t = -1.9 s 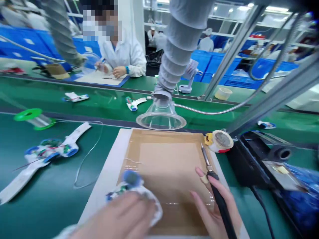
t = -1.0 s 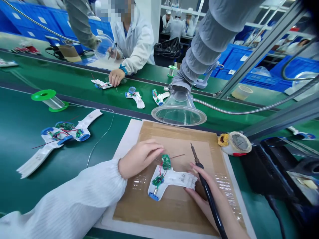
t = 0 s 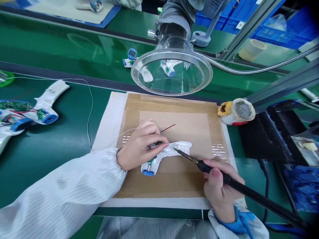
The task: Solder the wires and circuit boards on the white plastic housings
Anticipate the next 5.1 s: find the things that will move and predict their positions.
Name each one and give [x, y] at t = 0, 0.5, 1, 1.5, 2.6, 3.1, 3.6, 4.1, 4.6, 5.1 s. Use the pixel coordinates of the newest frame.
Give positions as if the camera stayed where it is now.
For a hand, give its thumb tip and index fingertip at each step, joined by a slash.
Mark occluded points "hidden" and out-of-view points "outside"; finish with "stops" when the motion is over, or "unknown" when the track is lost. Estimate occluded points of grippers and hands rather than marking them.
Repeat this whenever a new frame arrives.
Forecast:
black soldering iron: [207, 168] [206, 167] [206, 166] [204, 169] [206, 155] [205, 164] [193, 150] [194, 150] [204, 166] [208, 149]
thin solder wire: [91, 146] [92, 147] [92, 147] [89, 146] [69, 153] stops
left hand: [166, 141]/[167, 145] [168, 142]/[168, 146] [169, 139]/[168, 144] [159, 127]/[162, 129] [164, 145]/[166, 152] [164, 145]/[166, 151] [163, 145]/[166, 151] [165, 142]/[167, 149] stops
right hand: [207, 167]/[199, 164] [206, 167]/[199, 163] [208, 167]/[200, 163] [206, 169]/[199, 166] [198, 159]/[196, 149] [209, 162]/[200, 160] [184, 153]/[180, 143] [187, 154]/[183, 144] [205, 166]/[197, 163] [199, 157]/[198, 146]

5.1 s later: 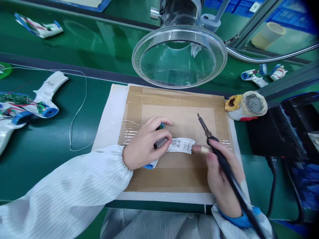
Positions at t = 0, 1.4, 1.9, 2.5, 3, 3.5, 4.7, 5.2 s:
black soldering iron: [214, 145] [184, 132] [192, 139] [201, 146] [197, 142] [208, 172] [204, 167] [205, 146]
thin solder wire: [70, 146] [70, 146] [70, 146] [72, 135] [89, 140] [87, 147] [89, 147] [78, 147]
white plastic housing with circuit board: [173, 145] [97, 29] stops
white plastic housing with circuit board: [42, 29] [36, 22] [158, 202] [163, 158] [156, 154] [156, 160] [157, 157] [159, 156]
left hand: [169, 138]/[169, 145] outside/[33, 1] [156, 145]/[160, 149] [141, 124]/[144, 129] [159, 129]/[165, 131] [164, 141]/[163, 147] [168, 139]/[166, 144] [164, 128]/[162, 135]
right hand: [204, 154]/[203, 142] [172, 132]/[178, 113] unknown

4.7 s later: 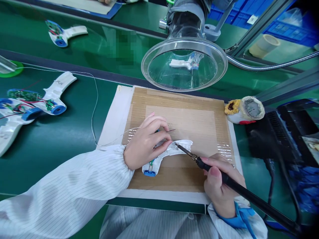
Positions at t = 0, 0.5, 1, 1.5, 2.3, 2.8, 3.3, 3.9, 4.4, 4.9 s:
black soldering iron: [205, 165] [206, 146] [197, 145] [207, 164] [199, 146] [212, 157] [206, 162] [203, 145] [210, 148] [211, 154]
thin solder wire: [96, 143] [88, 141] stops
white plastic housing with circuit board: [165, 150] [165, 151] [172, 145] [173, 145] [174, 144] [174, 145] [174, 145] [174, 145] [177, 146] [164, 151]
left hand: [170, 138]/[169, 143] [167, 128]/[165, 134] [167, 139]/[167, 145] [169, 140]/[170, 146] [169, 140]/[170, 145] [169, 138]/[170, 145] [169, 139]/[170, 145] [169, 139]/[170, 145] [177, 137]/[179, 140] [167, 139]/[162, 146]
right hand: [206, 164]/[197, 161] [196, 151]/[196, 141] [187, 150]/[186, 138] [212, 164]/[202, 161] [187, 149]/[186, 139] [213, 160]/[204, 150] [211, 165]/[200, 161] [184, 151]/[190, 136] [185, 156]/[201, 141] [183, 162]/[200, 148]

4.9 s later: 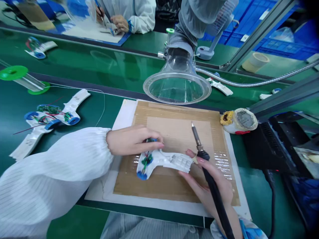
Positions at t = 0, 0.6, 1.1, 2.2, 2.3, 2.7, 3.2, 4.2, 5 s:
black soldering iron: [205, 163] [188, 161] hidden [211, 169] [208, 171] [202, 169] [204, 171] [202, 151] [193, 153]
thin solder wire: [98, 123] [98, 123] [98, 123] [108, 141] [108, 141] [109, 142] [109, 143] [96, 144] [96, 144]
white plastic housing with circuit board: [162, 159] [143, 79] stops
white plastic housing with circuit board: [69, 111] [58, 114] [57, 123] [166, 153] [166, 153] [166, 153] [166, 153] [163, 153] [170, 150]
left hand: [165, 148]/[161, 154] [55, 112]/[46, 111] [18, 93]/[46, 101] [166, 146]/[166, 152] [164, 145]/[164, 151] [166, 144]/[166, 148] [166, 141]/[166, 146] [160, 131]/[159, 136] [165, 141]/[167, 147]
right hand: [181, 171]/[193, 157] [172, 171]/[174, 157] unknown

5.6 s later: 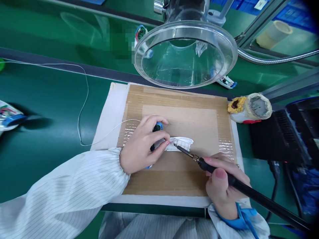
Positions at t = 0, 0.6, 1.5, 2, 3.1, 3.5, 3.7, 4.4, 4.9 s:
black soldering iron: [206, 166] [197, 147] [192, 145] [191, 144] [194, 146] [195, 146] [198, 146] [203, 165] [202, 146]
white plastic housing with circuit board: [172, 145] [171, 144] [157, 143] [158, 143] [160, 146] [164, 145] [169, 145] stops
left hand: [166, 139]/[168, 144] [165, 138]/[167, 144] [134, 72]/[133, 70] [158, 55]/[155, 46] [159, 134]/[162, 133] [164, 136]/[166, 140] [163, 137]/[164, 142] [167, 139]/[168, 144] [166, 140]/[167, 145]
right hand: [211, 167]/[200, 161] [187, 150]/[185, 139] [184, 149]/[180, 139] [184, 148]/[179, 137] [185, 149]/[181, 139] [185, 149]/[181, 137] [186, 149]/[184, 137] [205, 166]/[197, 162] [189, 151]/[189, 142]

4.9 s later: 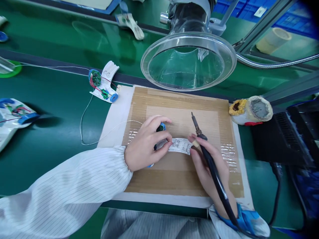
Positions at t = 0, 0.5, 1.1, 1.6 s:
black soldering iron: [204, 146] [198, 147] [212, 161] [209, 164]
right hand: [192, 150]/[192, 141] [186, 150]/[185, 140] [214, 163]/[204, 156] [212, 163]/[202, 161]

